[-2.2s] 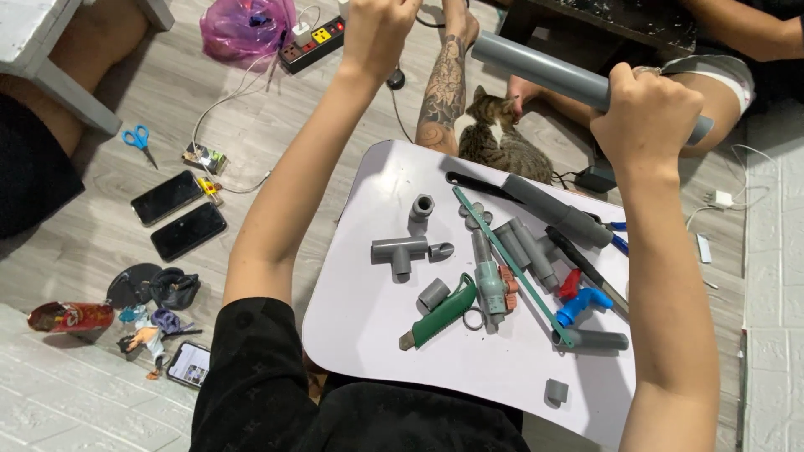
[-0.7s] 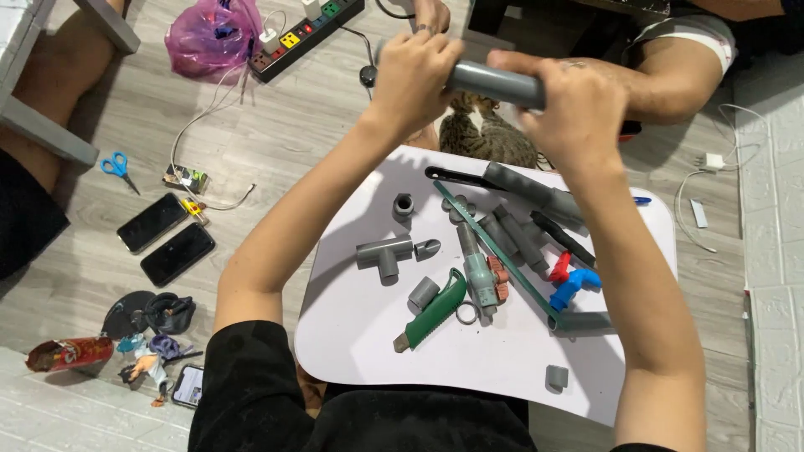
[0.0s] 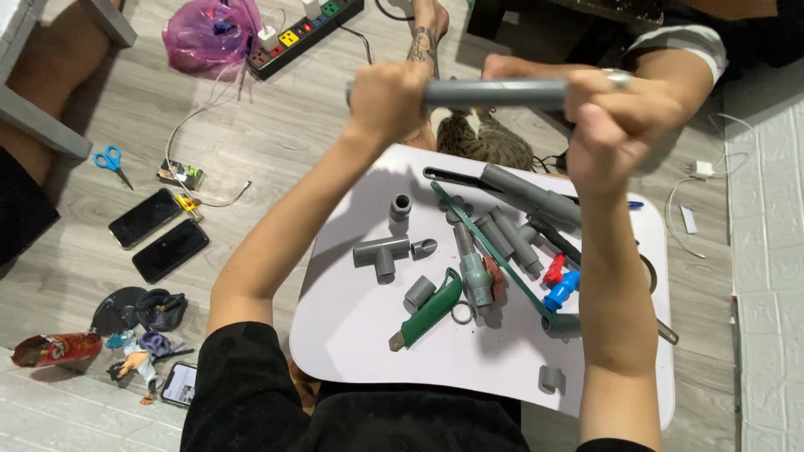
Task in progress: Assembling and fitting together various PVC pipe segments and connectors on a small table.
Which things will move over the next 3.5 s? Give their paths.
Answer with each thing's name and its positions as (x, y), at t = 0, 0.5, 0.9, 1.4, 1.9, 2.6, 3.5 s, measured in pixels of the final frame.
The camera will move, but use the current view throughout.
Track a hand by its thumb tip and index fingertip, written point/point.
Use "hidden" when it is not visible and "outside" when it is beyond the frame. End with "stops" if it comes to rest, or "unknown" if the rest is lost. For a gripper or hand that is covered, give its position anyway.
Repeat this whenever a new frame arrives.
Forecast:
long gray PVC pipe: (467, 93) (469, 123) (467, 126) (470, 133) (449, 264) (467, 270) (476, 240)
left hand: (419, 78)/(413, 86) (419, 115)/(426, 108) (421, 118)/(426, 109) (415, 156)/(416, 130) (438, 284)/(428, 251) (461, 278)/(473, 242) (447, 267)/(483, 233)
right hand: (584, 111)/(601, 140) (531, 97)/(566, 142) (525, 97)/(557, 139) (486, 185)/(488, 182) (606, 318)/(615, 294) (694, 305)/(698, 299) (708, 296)/(711, 293)

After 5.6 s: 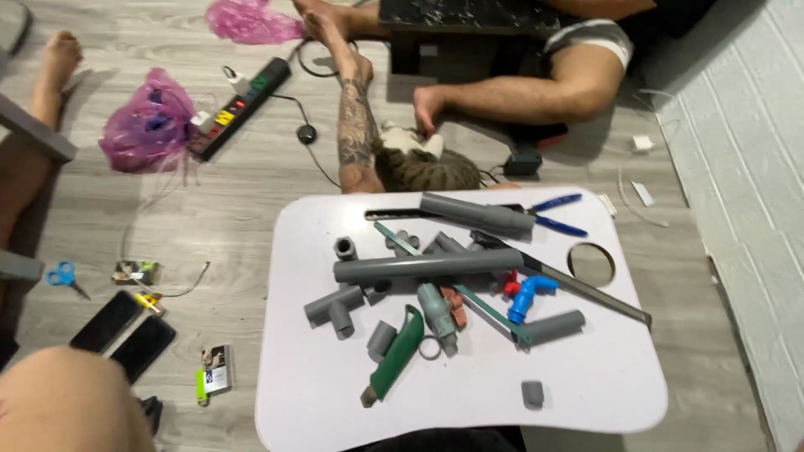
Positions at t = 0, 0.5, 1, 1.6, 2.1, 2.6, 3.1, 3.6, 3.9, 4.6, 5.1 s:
long gray PVC pipe: (427, 266) (427, 266) (427, 266) (428, 241) (393, 213) (377, 215) (370, 214) (371, 216) (385, 229) (394, 244) (371, 219)
green hacksaw blade: (454, 284) (454, 284) (454, 284) (455, 265) (458, 239) (462, 206) (449, 180) (445, 183) (454, 171) (457, 168) (450, 180)

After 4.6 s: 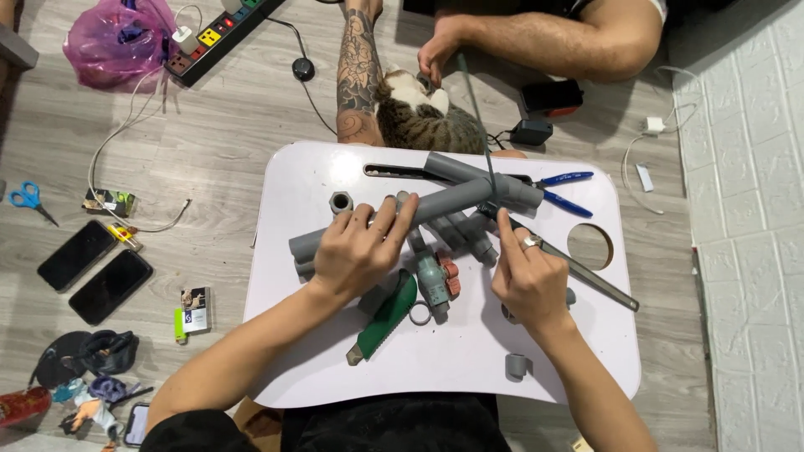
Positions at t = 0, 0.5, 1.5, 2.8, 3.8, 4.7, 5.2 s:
long gray PVC pipe: (397, 216) (376, 186) (395, 208) (400, 213) (392, 198) (388, 195) (388, 192)
green hacksaw blade: (485, 143) (474, 155) (483, 145) (484, 147) (505, 137) (438, 182) (469, 179)
left hand: (394, 203)/(407, 189) (378, 191)/(386, 172) (397, 204)/(403, 185) (406, 215)/(410, 189) (399, 201)/(397, 174) (395, 197)/(390, 170) (396, 197)/(386, 167)
right hand: (511, 240)/(497, 206) (508, 244)/(492, 210) (512, 237)/(495, 203) (509, 233)/(497, 204) (514, 242)/(516, 204) (506, 247)/(484, 222) (520, 249)/(503, 224)

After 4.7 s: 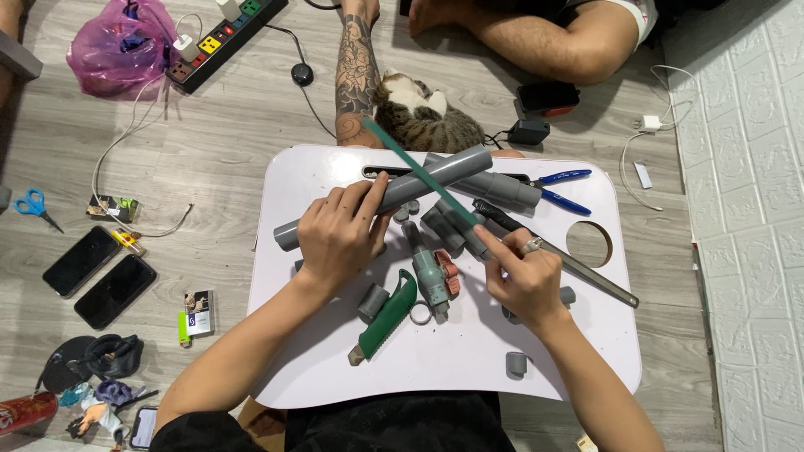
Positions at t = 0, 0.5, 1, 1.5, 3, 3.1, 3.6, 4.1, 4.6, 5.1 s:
green hacksaw blade: (432, 183) (462, 180) (490, 145) (485, 152) (435, 176) (422, 192) (423, 194) (419, 193) (415, 194) (498, 140)
left hand: (390, 199)/(385, 173) (391, 198)/(380, 170) (394, 202)/(371, 174) (395, 204)/(367, 183) (399, 208)/(372, 185) (399, 207)/(372, 185) (399, 207)/(372, 185) (399, 209)/(373, 185) (397, 206)/(371, 182) (397, 205)/(375, 178)
right hand: (502, 246)/(478, 222) (515, 248)/(497, 223) (526, 236)/(513, 211) (522, 230)/(507, 208) (493, 247)/(469, 230) (491, 248)/(466, 232) (488, 250)/(463, 235) (486, 248)/(461, 235) (481, 251)/(459, 236) (533, 226)/(522, 200)

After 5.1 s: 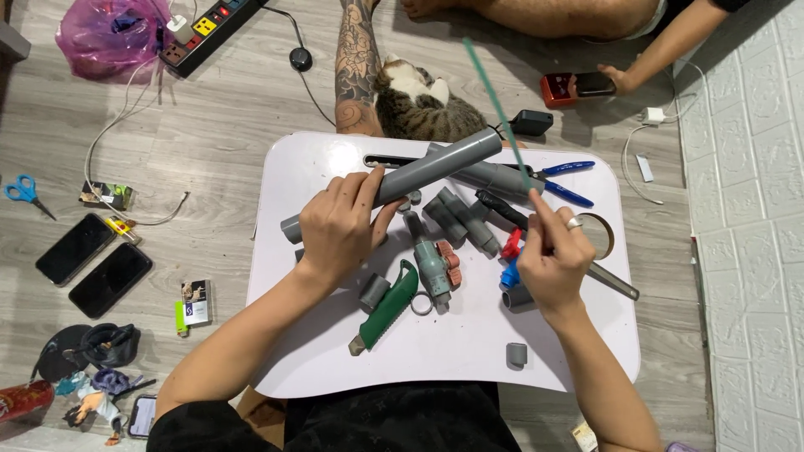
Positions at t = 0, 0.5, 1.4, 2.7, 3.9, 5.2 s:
long gray PVC pipe: (391, 185) (390, 183) (394, 185) (356, 194) (366, 203) (354, 194)
green hacksaw blade: (505, 128) (532, 123) (515, 130) (454, 193) (461, 172) (473, 167)
left hand: (400, 194)/(378, 166) (395, 188)/(378, 161) (406, 201)/(380, 159) (399, 194)/(388, 168) (403, 204)/(398, 165) (392, 191)/(379, 156)
right hand: (538, 217)/(527, 190) (560, 209)/(550, 183) (546, 218)/(544, 195) (540, 219)/(522, 212) (532, 219)/(522, 207) (537, 212)/(531, 200)

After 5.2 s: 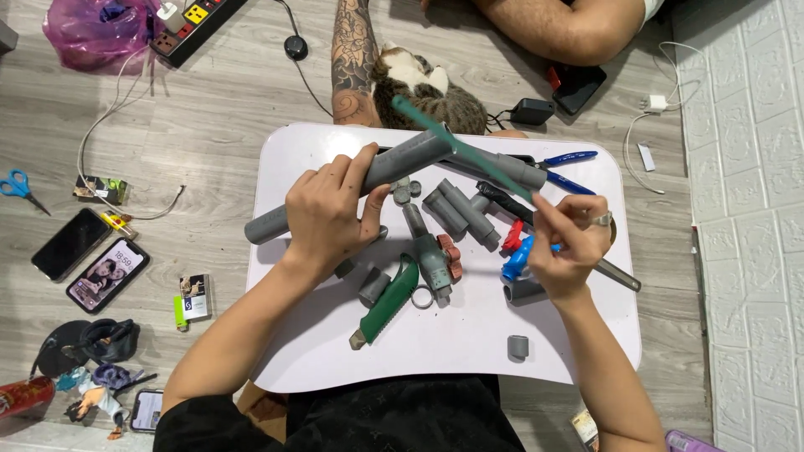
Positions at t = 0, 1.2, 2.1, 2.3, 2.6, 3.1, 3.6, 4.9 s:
long gray PVC pipe: (350, 185) (359, 187) (359, 194) (359, 194) (362, 203) (369, 230) (373, 233) (378, 237)
green hacksaw blade: (475, 156) (465, 161) (454, 159) (485, 144) (528, 105) (484, 148) (459, 198) (458, 198)
left hand: (390, 181)/(376, 144) (394, 182)/(371, 154) (387, 181)/(381, 149) (386, 181)/(382, 149) (400, 203)/(385, 158) (407, 232)/(406, 197) (412, 234)/(420, 202) (414, 236)/(420, 204)
right hand: (541, 203)/(534, 190) (527, 209)/(524, 197) (518, 208)/(503, 188) (530, 203)/(519, 181) (553, 187)/(550, 160) (508, 224)/(499, 203) (489, 255)/(471, 211) (482, 251)/(469, 228)

